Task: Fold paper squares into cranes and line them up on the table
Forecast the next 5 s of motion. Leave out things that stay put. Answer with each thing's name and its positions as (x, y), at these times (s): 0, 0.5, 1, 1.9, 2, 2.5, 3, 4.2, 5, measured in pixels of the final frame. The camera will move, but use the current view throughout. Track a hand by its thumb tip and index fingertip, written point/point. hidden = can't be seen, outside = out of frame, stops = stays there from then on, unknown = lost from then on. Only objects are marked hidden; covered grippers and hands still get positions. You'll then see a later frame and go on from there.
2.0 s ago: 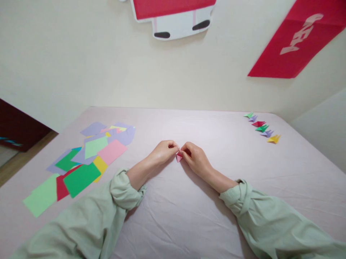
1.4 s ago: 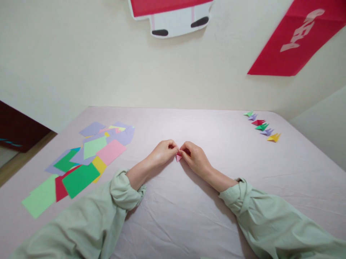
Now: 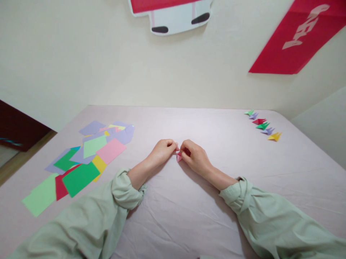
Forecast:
left hand: (177, 145)/(178, 152) (176, 149)/(179, 148) (180, 151)/(180, 155) (181, 152)/(180, 157) (180, 152)/(180, 157) (180, 151)/(179, 157) (175, 154)/(177, 151) (182, 154)/(184, 158) (180, 158)/(183, 157)
right hand: (183, 152)/(183, 154) (181, 152)/(181, 151) (182, 150)/(181, 152) (184, 150)/(182, 153) (184, 150)/(182, 153) (184, 150)/(183, 154) (187, 147)/(184, 147) (187, 148)/(185, 151) (185, 152)/(185, 153)

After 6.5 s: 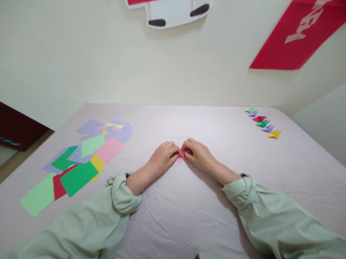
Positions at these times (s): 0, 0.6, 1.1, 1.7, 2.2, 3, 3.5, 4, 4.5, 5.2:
pink paper crane: (181, 157) (181, 157) (180, 157) (178, 147) (182, 141) (179, 145) stops
left hand: (180, 155)/(180, 157) (179, 155)/(180, 156) (178, 154)/(179, 155) (174, 147)/(174, 147) (178, 148)/(180, 148) (177, 151)/(178, 152) (177, 153)/(178, 153) (177, 152)/(176, 153) (171, 149)/(173, 145) (170, 150)/(174, 146)
right hand: (183, 152)/(183, 154) (186, 149)/(182, 150) (187, 147)/(183, 146) (181, 150)/(182, 153) (186, 145)/(186, 149) (182, 152)/(180, 152) (182, 151)/(180, 152) (181, 150)/(181, 152) (186, 146)/(185, 146) (185, 148)/(183, 147)

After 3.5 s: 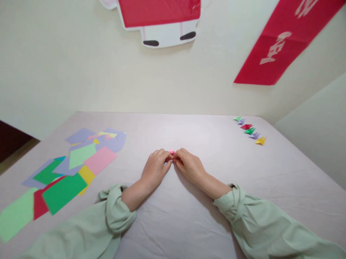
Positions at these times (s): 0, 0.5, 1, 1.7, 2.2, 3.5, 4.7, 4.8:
left hand: (170, 162)/(171, 162) (170, 161)/(169, 162) (164, 158)/(166, 153) (163, 159)/(167, 155) (170, 158)/(170, 156) (170, 158)/(170, 159) (166, 156)/(170, 155) (168, 156)/(172, 157)
right hand: (175, 160)/(173, 161) (174, 159)/(174, 161) (179, 155)/(178, 155) (178, 157)/(176, 155) (175, 157)/(176, 157) (175, 158)/(173, 159) (177, 157)/(175, 154) (177, 157)/(175, 154)

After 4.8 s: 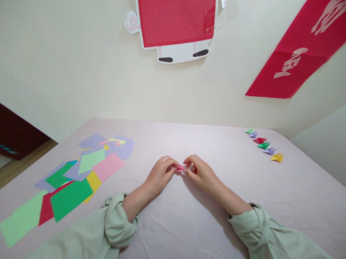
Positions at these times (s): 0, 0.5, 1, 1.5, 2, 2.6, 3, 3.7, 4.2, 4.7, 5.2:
left hand: (177, 167)/(181, 169) (180, 166)/(186, 166) (181, 166)/(184, 161) (179, 168)/(182, 163) (177, 169)/(181, 163) (173, 170)/(178, 164) (177, 164)/(179, 163) (179, 167)/(180, 169) (173, 167)/(176, 165) (174, 171)/(181, 165) (175, 167)/(181, 164)

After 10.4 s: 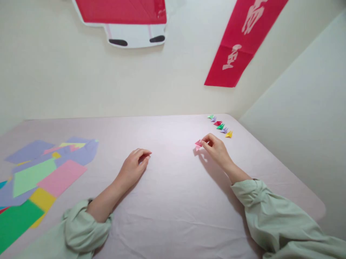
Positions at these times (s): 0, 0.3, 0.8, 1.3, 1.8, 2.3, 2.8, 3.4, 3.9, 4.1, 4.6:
pink paper crane: (199, 144) (238, 142) (236, 139) stops
right hand: (202, 143)/(203, 144) (242, 141)/(243, 143) (239, 138)/(240, 140) (243, 139)/(242, 140) (239, 140)/(238, 140) (240, 140)/(239, 140) (240, 140)/(239, 141) (239, 141)/(239, 141) (248, 139)/(248, 137) (247, 132)/(245, 133) (159, 166)/(156, 168)

